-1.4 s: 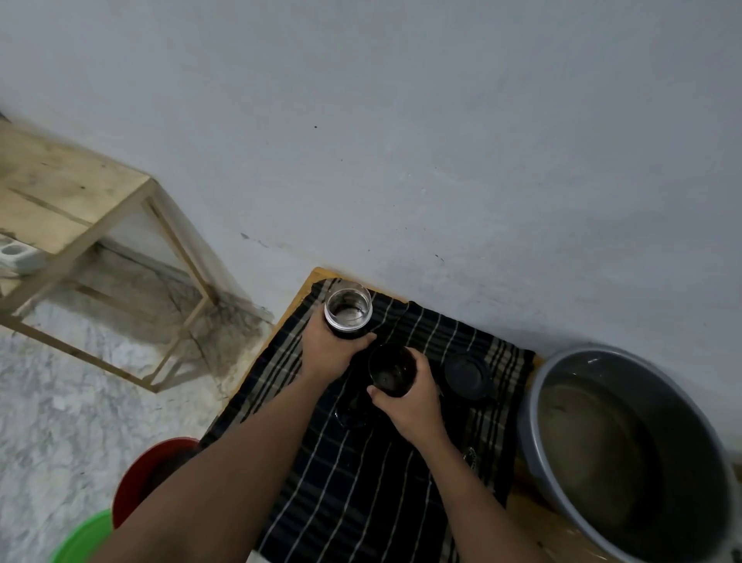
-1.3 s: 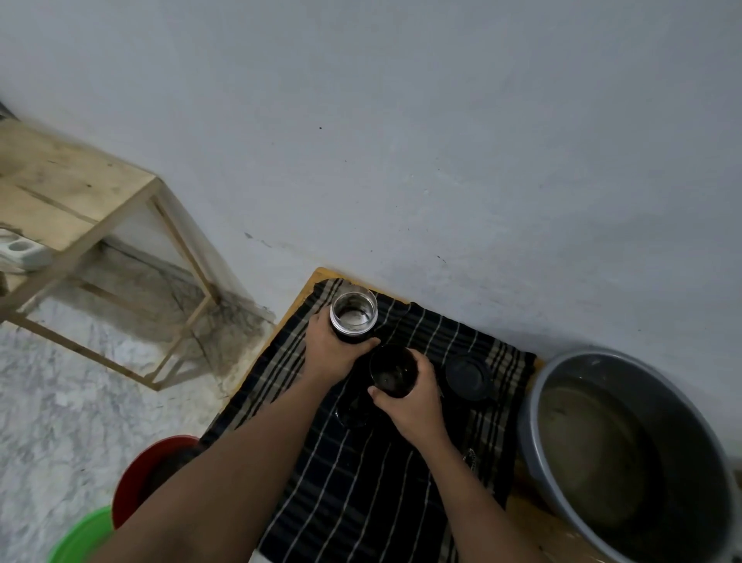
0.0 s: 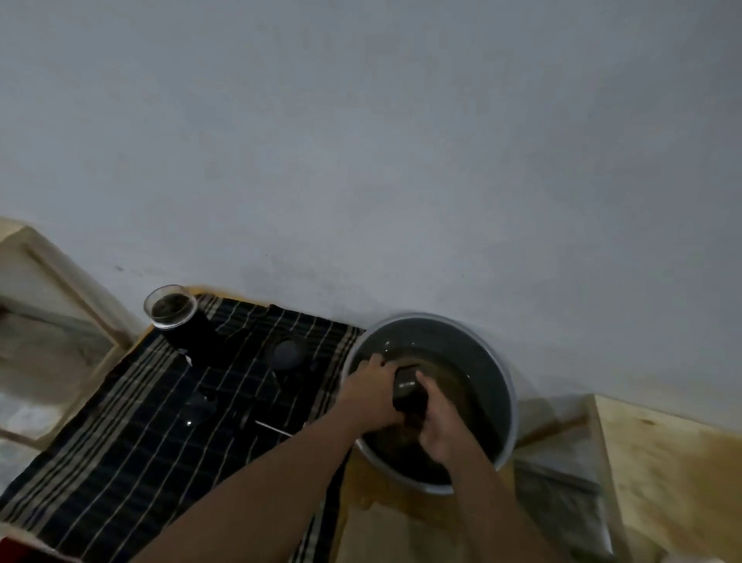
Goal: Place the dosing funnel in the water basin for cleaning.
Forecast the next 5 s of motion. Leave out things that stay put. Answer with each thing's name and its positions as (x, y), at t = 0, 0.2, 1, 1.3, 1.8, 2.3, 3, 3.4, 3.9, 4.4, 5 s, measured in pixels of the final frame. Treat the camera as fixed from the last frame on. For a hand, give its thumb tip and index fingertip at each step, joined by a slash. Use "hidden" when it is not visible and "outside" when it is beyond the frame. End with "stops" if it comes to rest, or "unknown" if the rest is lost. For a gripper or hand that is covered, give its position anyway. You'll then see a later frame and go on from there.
dark dosing cup with white bottom: (407, 389) (407, 404) (413, 403) (415, 399) (420, 397) (418, 388) (405, 397) (408, 400) (418, 378) (412, 396) (405, 400)
left hand: (403, 412)/(396, 366) (397, 421)/(390, 398) (399, 417)/(406, 383) (406, 420)/(407, 385) (430, 381)/(417, 380) (405, 359)/(393, 372) (407, 375)/(388, 375) (403, 368)/(396, 394) (429, 367)/(419, 361) (404, 421)/(402, 378) (391, 418)/(399, 378)
right hand: (408, 373)/(400, 386) (411, 386)/(406, 409) (456, 382)/(447, 395) (429, 378)/(422, 384) (437, 367)/(430, 380) (439, 365)/(431, 393) (463, 378)/(451, 391) (412, 382)/(406, 386) (430, 374)/(411, 382) (459, 384)/(453, 387) (461, 385)/(450, 391)

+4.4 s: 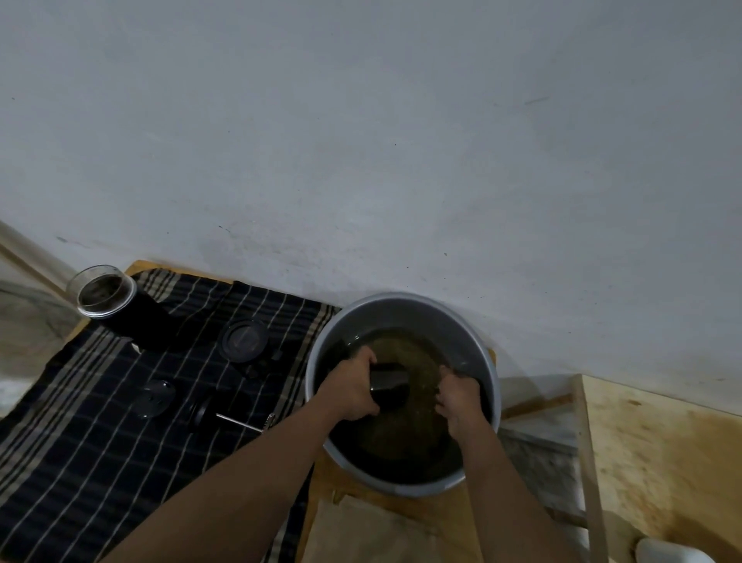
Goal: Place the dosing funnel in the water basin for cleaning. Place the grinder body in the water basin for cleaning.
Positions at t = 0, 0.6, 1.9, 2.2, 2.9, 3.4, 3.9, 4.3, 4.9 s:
black cylindrical grinder body with clear top: (122, 309) (122, 309) (122, 309) (122, 309) (122, 309) (122, 309) (122, 309) (122, 309) (103, 296)
dark dosing cup with white bottom: (386, 385) (380, 389) (404, 353) (406, 362) (236, 359) (114, 434) (108, 449) stops
left hand: (377, 412)/(377, 364) (364, 408)/(375, 363) (408, 372)/(394, 326) (410, 390)/(395, 338) (230, 391)/(228, 339) (94, 468)/(107, 415) (81, 482)/(108, 422) (83, 377)/(90, 345) (112, 326)/(106, 289)
right hand: (439, 369)/(432, 372) (441, 370)/(430, 376) (398, 377)/(418, 331) (397, 390)/(417, 340) (230, 412)/(236, 350) (125, 467)/(139, 407) (126, 464)/(137, 436) (129, 357)/(153, 335) (47, 298)/(101, 273)

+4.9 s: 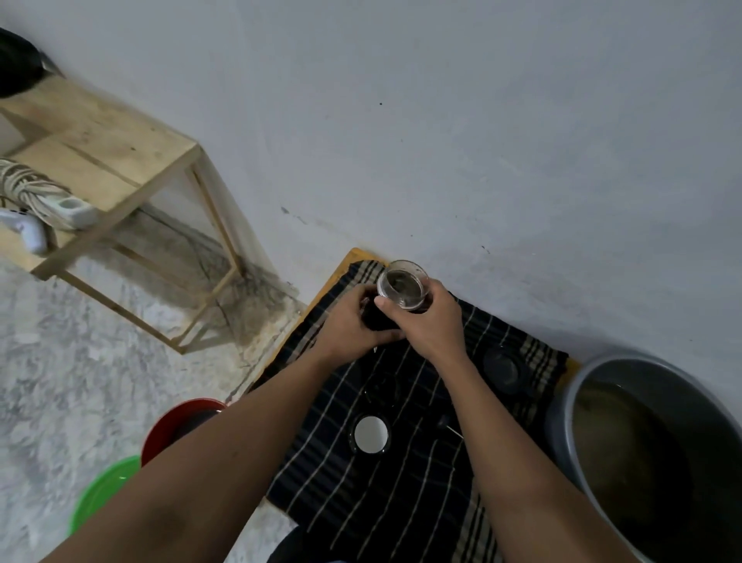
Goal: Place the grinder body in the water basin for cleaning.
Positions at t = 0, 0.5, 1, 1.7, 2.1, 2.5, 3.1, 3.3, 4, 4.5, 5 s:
black cylindrical grinder body with clear top: (398, 300) (438, 313) (592, 350) (644, 439) (613, 451) (606, 446) (608, 451) (607, 452) (603, 451) (601, 445) (600, 446)
left hand: (405, 331)/(386, 288) (461, 316)/(451, 301) (643, 385)/(598, 334) (662, 483)/(672, 417) (612, 472)/(631, 425) (604, 466)/(617, 420) (615, 473)/(619, 424) (613, 475)/(620, 425) (612, 475)/(616, 423) (612, 465)/(627, 417) (612, 457)/(624, 419)
right hand: (376, 297)/(405, 279) (413, 390)/(419, 363) (561, 430)/(566, 382) (716, 460)/(695, 443) (697, 448)/(664, 451) (683, 439)/(661, 448) (648, 433)/(626, 442) (643, 434)/(622, 443) (644, 424)/(622, 436) (648, 430)/(629, 442) (647, 434)/(629, 442)

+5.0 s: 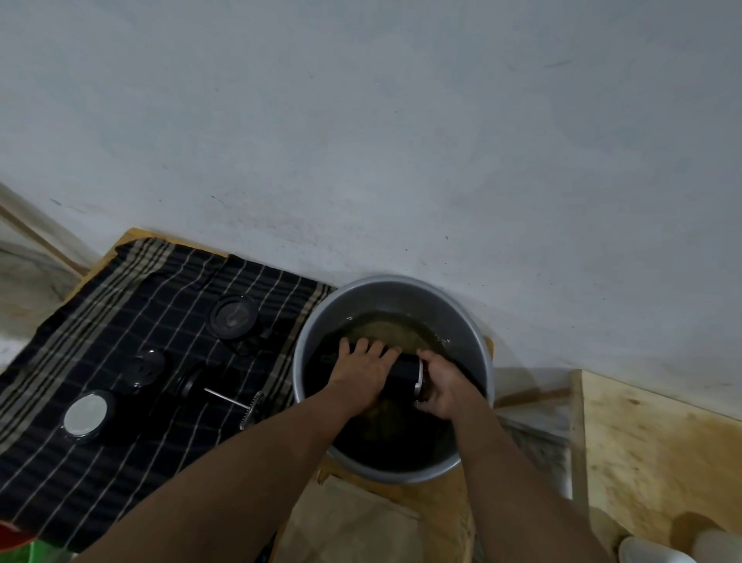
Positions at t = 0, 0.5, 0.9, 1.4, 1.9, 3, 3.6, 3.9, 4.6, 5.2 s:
black cylindrical grinder body with clear top: (379, 373) (385, 358) (376, 376) (381, 382) (372, 378) (392, 366) (390, 390) (386, 340) (125, 286) (12, 237)
left hand: (380, 380)/(394, 342) (393, 385)/(391, 332) (415, 360)/(386, 374) (399, 352)/(402, 405) (388, 349)/(390, 403) (417, 388)/(404, 324) (399, 350)/(393, 388) (399, 336)/(393, 313) (145, 277)/(126, 259) outside
right hand: (414, 351)/(411, 363) (439, 315)/(434, 336) (415, 344)/(404, 341) (413, 342)/(398, 349) (407, 345)/(393, 349) (455, 331)/(418, 329) (413, 352)/(411, 372) (378, 408)/(378, 375) (125, 384)/(136, 357) (102, 279)/(57, 292)

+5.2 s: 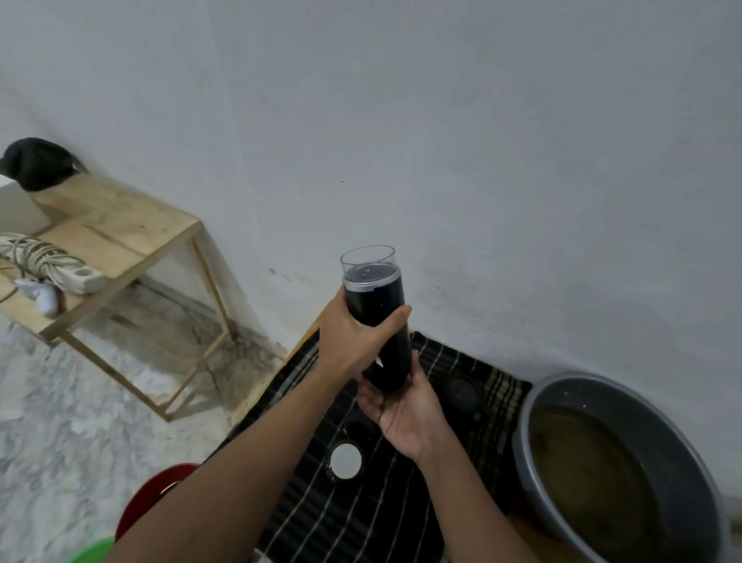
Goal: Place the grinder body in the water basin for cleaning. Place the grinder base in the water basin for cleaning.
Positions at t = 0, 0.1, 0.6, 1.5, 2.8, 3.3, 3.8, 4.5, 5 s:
black cylindrical grinder body with clear top: (378, 316) (377, 311) (384, 299) (381, 297) (351, 357) stops
round dark grinder burr insert: hidden hidden hidden hidden (391, 396) (402, 450) (404, 498) stops
black grinder base ring: hidden hidden hidden (387, 363) (391, 401) (402, 454) (403, 502) stops
left hand: (407, 309)/(379, 290) (407, 305)/(377, 283) (414, 296)/(382, 269) (410, 291)/(377, 264) (371, 376)/(341, 345) (359, 374)/(339, 351) (361, 371)/(337, 350) (406, 518)/(406, 488) (395, 506)/(393, 492)
right hand: (413, 352)/(370, 356) (403, 350)/(369, 350) (405, 348)/(380, 340) (401, 343)/(372, 338) (403, 378)/(389, 388) (413, 428)/(410, 426) (415, 474)/(411, 471) (414, 503)/(411, 485) (419, 505)/(419, 513)

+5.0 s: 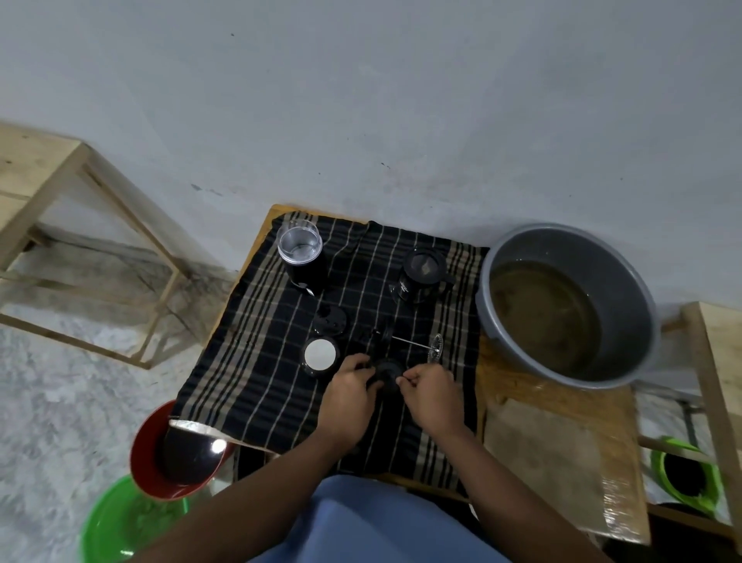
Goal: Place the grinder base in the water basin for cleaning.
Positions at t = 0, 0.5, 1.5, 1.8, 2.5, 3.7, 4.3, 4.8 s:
round dark grinder burr insert: (386, 375) (388, 377) (433, 299) (518, 284) (534, 300) (531, 300) (534, 305) (536, 305)
left hand: (376, 381)/(373, 370) (382, 386)/(372, 391) (423, 298)/(413, 301) (521, 303)/(508, 274) (529, 312)/(523, 290) (523, 285)/(522, 304) (524, 284)/(528, 309) (534, 291)/(524, 302)
right hand: (398, 374)/(399, 381) (399, 368)/(397, 383) (460, 301)/(434, 300) (565, 295)/(551, 293) (570, 307)/(549, 313) (563, 311)/(549, 313) (549, 300)/(542, 290) (574, 306)/(557, 310)

